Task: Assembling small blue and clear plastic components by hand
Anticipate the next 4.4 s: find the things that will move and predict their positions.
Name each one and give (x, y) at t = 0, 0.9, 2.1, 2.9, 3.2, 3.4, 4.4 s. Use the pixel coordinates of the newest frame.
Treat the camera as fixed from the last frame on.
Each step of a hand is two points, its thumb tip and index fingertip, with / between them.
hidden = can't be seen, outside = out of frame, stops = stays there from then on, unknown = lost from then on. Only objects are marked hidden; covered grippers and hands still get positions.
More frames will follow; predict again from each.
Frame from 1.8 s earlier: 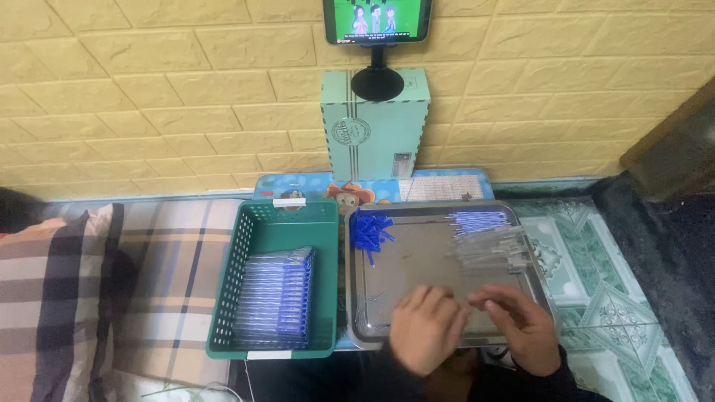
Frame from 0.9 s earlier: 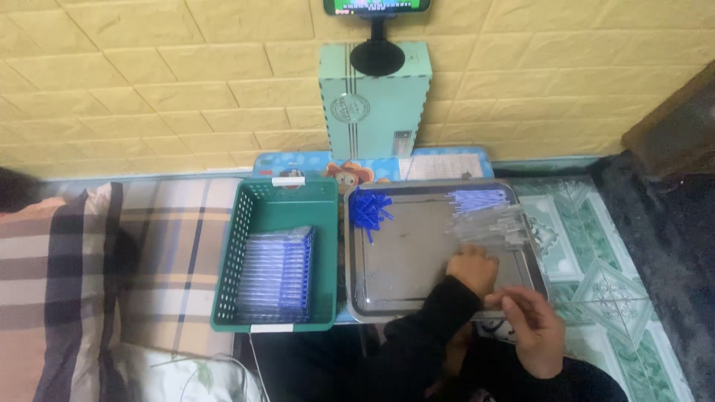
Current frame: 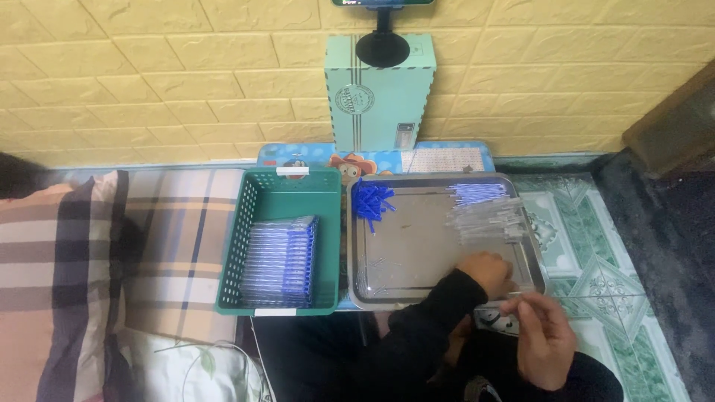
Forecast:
clear pen barrel: hidden hidden hidden hidden (402, 243) (374, 245) (358, 262)
left hand: (513, 289)/(499, 283) (507, 287)/(506, 287) (502, 301)/(505, 293) (479, 256)/(483, 249) (411, 254)/(417, 227) (380, 246)/(386, 235) (368, 262)/(369, 254)
right hand: (524, 309)/(524, 295) (514, 298)/(513, 285) (507, 298)/(508, 284) (501, 291)/(500, 280) (412, 294)/(408, 271) (391, 291)/(384, 269) (371, 300)/(373, 286)

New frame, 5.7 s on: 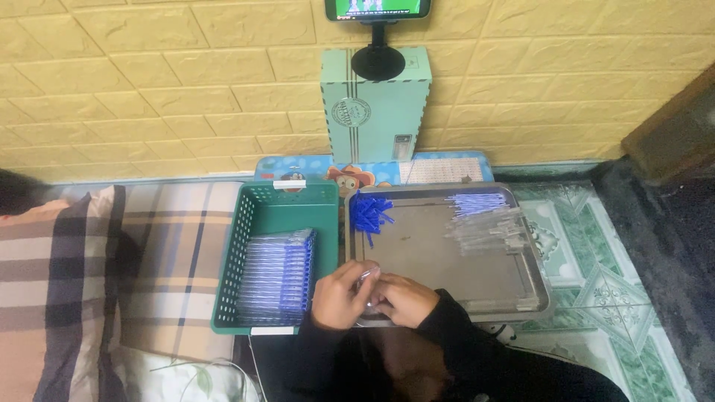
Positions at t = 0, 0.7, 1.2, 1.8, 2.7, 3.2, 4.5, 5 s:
right hand: (383, 312)/(382, 306) (388, 290)/(385, 286) (396, 281)/(390, 272) (397, 282)/(400, 275) (390, 271)/(388, 263) (394, 272)/(390, 262) (447, 243)/(437, 217) (485, 210)/(480, 201)

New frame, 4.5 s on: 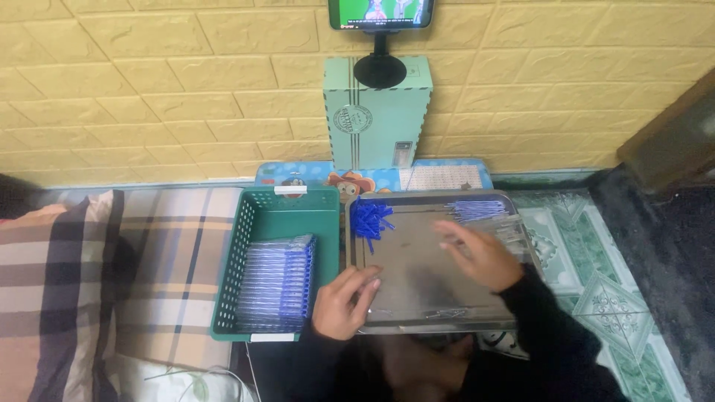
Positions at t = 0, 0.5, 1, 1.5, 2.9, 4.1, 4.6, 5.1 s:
blue ink refill: hidden hidden hidden hidden (407, 271) (377, 276) hidden hidden
right hand: (447, 249)/(437, 223) (484, 217)/(479, 208) (479, 213)/(476, 209) (478, 210)/(477, 209) (416, 278)/(410, 273) (414, 242)/(407, 219) (402, 233)/(398, 215) (396, 230)/(391, 220)

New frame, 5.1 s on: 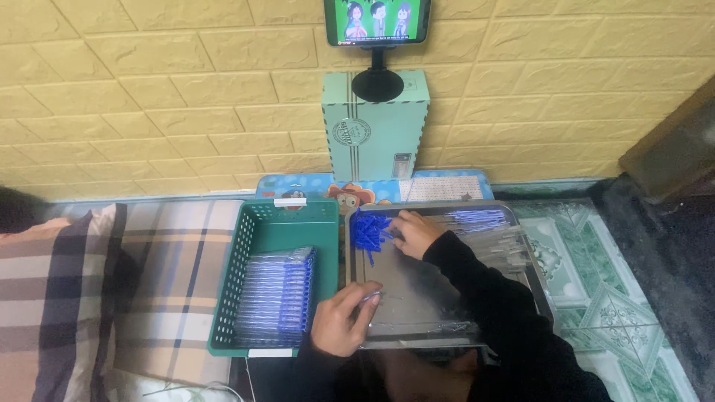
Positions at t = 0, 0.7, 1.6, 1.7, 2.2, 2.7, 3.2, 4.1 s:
blue pen clicker piece: hidden (392, 233) (390, 262) (387, 270) (387, 280) (386, 282) (377, 293) (377, 296)
right hand: (398, 240)/(394, 231) (405, 238)/(409, 234) (409, 269)/(400, 261) (409, 274)/(400, 267) (408, 280)/(399, 274) (405, 282)/(394, 277) (396, 295)/(386, 290) (387, 302)/(383, 294)

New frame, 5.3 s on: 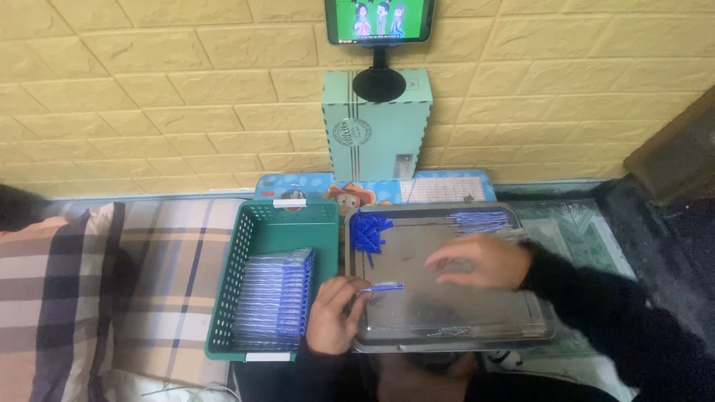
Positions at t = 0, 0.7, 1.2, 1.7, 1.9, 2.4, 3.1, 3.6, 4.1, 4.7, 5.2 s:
clear pen barrel: (372, 289) (381, 293) (364, 302) (279, 302) (278, 303) (288, 270) (289, 265) (290, 264) hidden hidden hidden
blue pen clicker piece: (389, 287) (397, 294) (380, 302) (294, 303) (292, 305) (301, 270) (301, 266) (302, 265) hidden hidden hidden
left hand: (368, 300)/(369, 287) (374, 303)/(377, 292) (355, 315)/(358, 298) (267, 316)/(270, 303) (262, 318)/(269, 305) (274, 278)/(279, 266) (277, 277)/(278, 264) (274, 280)/(276, 268) (378, 285)/(381, 289) (500, 278)/(501, 275) (501, 283)/(499, 281)
right hand: (445, 282)/(429, 265) (491, 300)/(485, 287) (498, 311)/(496, 298) (502, 325)/(498, 313) (503, 329)/(499, 320) (472, 310)/(469, 300) (482, 314)/(479, 307) (498, 324)/(495, 315) (520, 314)/(516, 306) (542, 311)/(539, 301) (543, 307)/(541, 299)

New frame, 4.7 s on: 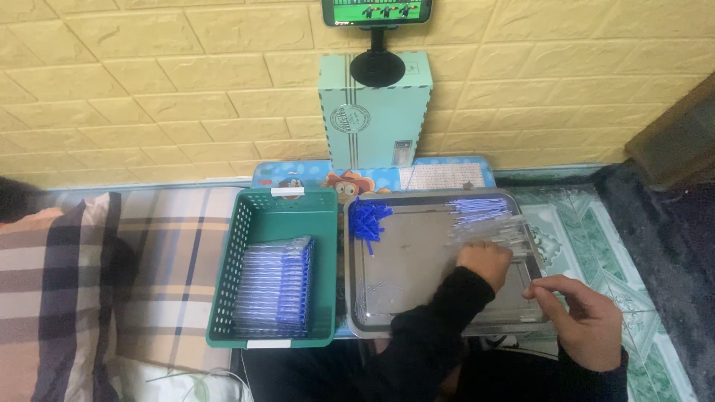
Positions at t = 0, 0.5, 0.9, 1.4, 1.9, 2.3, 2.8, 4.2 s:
clear pen barrel: hidden hidden (469, 264) (368, 273) (371, 277) (369, 275) (370, 275) (376, 297)
left hand: (497, 263)/(497, 260) (498, 269)/(496, 267) (446, 272)/(446, 274) (375, 283)/(377, 264) (372, 287)/(373, 269) (369, 284)/(370, 269) (371, 284)/(371, 271) (380, 305)/(381, 295)
right hand: (539, 297)/(536, 288) (540, 294)/(538, 285) (512, 298)/(511, 289) (418, 324)/(409, 308) (407, 329)/(400, 320) (394, 326)/(391, 316) (419, 330)/(413, 326) (400, 304)/(409, 284)

